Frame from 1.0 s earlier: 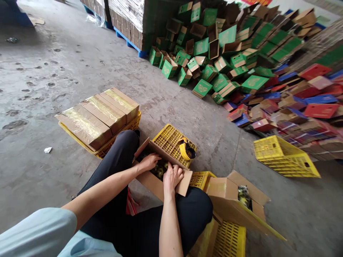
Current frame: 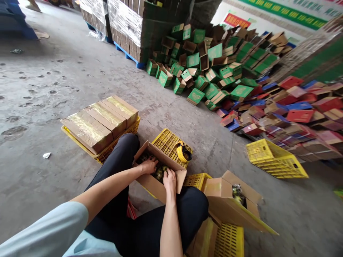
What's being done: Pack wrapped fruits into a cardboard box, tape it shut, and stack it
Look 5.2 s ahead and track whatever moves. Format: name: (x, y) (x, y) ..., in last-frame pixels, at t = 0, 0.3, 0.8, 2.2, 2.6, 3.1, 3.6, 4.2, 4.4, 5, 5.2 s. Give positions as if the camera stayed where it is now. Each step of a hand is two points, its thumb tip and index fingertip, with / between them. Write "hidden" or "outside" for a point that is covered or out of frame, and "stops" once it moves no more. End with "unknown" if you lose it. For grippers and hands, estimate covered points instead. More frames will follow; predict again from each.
brown cardboard box: (159, 173) (160, 175) (154, 171) (166, 166) stops
left hand: (156, 170)/(160, 163) (152, 158)/(157, 152) (141, 150)/(144, 146) (154, 148)/(156, 143) (155, 146)/(158, 141) (156, 146)/(158, 136) (158, 143)/(155, 136) (154, 139)/(153, 142) (157, 141)/(155, 146) (160, 143)/(157, 147) (158, 143)/(154, 148)
right hand: (166, 172)/(167, 168) (181, 182)/(188, 177) (173, 182)/(180, 176) (180, 178)/(187, 175) (181, 178)/(189, 175) (181, 170)/(183, 164) (178, 166)/(186, 160) (187, 177)/(197, 176) (188, 177)/(192, 174) (180, 167)/(186, 162) (188, 173)/(196, 171)

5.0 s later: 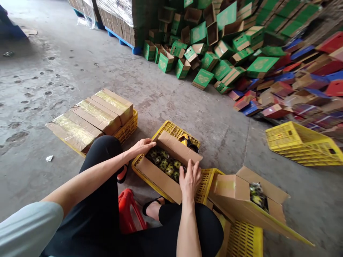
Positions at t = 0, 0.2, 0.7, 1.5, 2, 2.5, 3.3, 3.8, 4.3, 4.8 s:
left hand: (157, 141)/(155, 145) (154, 140)/(152, 146) (150, 150)/(150, 146) (148, 157)/(154, 151) (146, 154)/(155, 144) (147, 156)/(156, 150) (147, 158)/(157, 156) (148, 160)/(157, 157) (150, 161)/(154, 161) (151, 161)/(155, 161)
right hand: (183, 167)/(191, 160) (193, 173)/(203, 170) (191, 192)/(197, 188) (189, 186)/(186, 187) (192, 189)/(203, 187) (191, 188)/(198, 185) (186, 188)/(192, 180) (188, 188)/(194, 182) (185, 187)/(189, 179) (180, 185)/(182, 178)

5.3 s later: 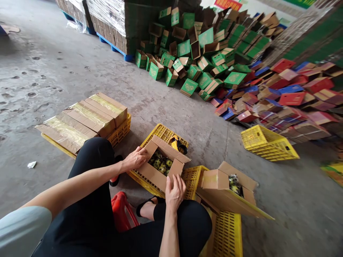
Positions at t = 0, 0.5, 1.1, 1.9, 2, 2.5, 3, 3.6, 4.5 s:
left hand: (146, 159)/(148, 160) (146, 159)/(149, 160) (146, 158)/(149, 160) (145, 154)/(146, 157) (147, 151)/(145, 155) (147, 147)/(146, 155) (145, 155)/(146, 153) (145, 155)/(141, 155) (144, 155)/(149, 143)
right hand: (169, 178)/(173, 174) (175, 182)/(173, 176) (176, 191)/(173, 176) (174, 186)/(174, 177) (174, 185)/(174, 177) (175, 182)/(173, 178) (175, 181)/(175, 177) (178, 181)/(177, 177) (178, 181)/(182, 174)

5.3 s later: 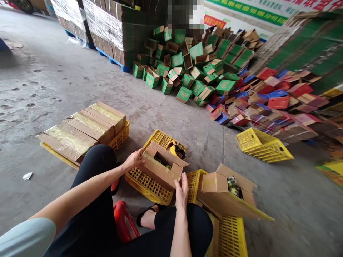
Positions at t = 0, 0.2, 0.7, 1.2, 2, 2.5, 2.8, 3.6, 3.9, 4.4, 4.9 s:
left hand: (143, 161)/(145, 149) (143, 161)/(145, 149) (143, 161)/(145, 149) (143, 161)/(146, 147) (144, 161)/(148, 148) (148, 155)/(149, 153) stops
right hand: (177, 179)/(185, 172) (182, 173)/(189, 166) (181, 174)/(186, 165) (186, 171)/(182, 170) (183, 171)/(182, 171) (181, 172)/(180, 172) (181, 173)/(180, 172) stops

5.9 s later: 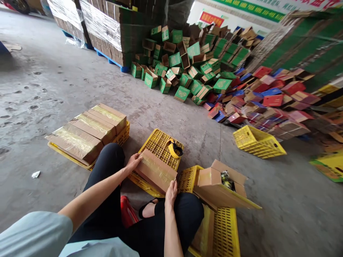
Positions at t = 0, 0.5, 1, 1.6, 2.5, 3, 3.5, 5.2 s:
brown cardboard box: (155, 172) (157, 171) (158, 171) (155, 168) (155, 169) (158, 169) (158, 168) (148, 168)
yellow tape dispenser: (175, 149) (175, 149) (175, 149) (175, 149) (175, 149) (176, 150) (176, 149) (163, 168)

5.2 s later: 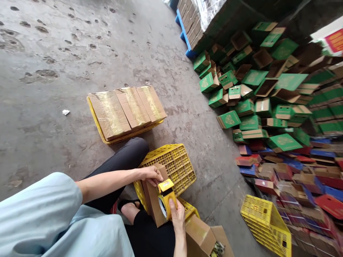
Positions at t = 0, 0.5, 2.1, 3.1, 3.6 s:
right hand: (171, 198)/(167, 199) (169, 198)/(166, 198) (170, 201)/(168, 210) unknown

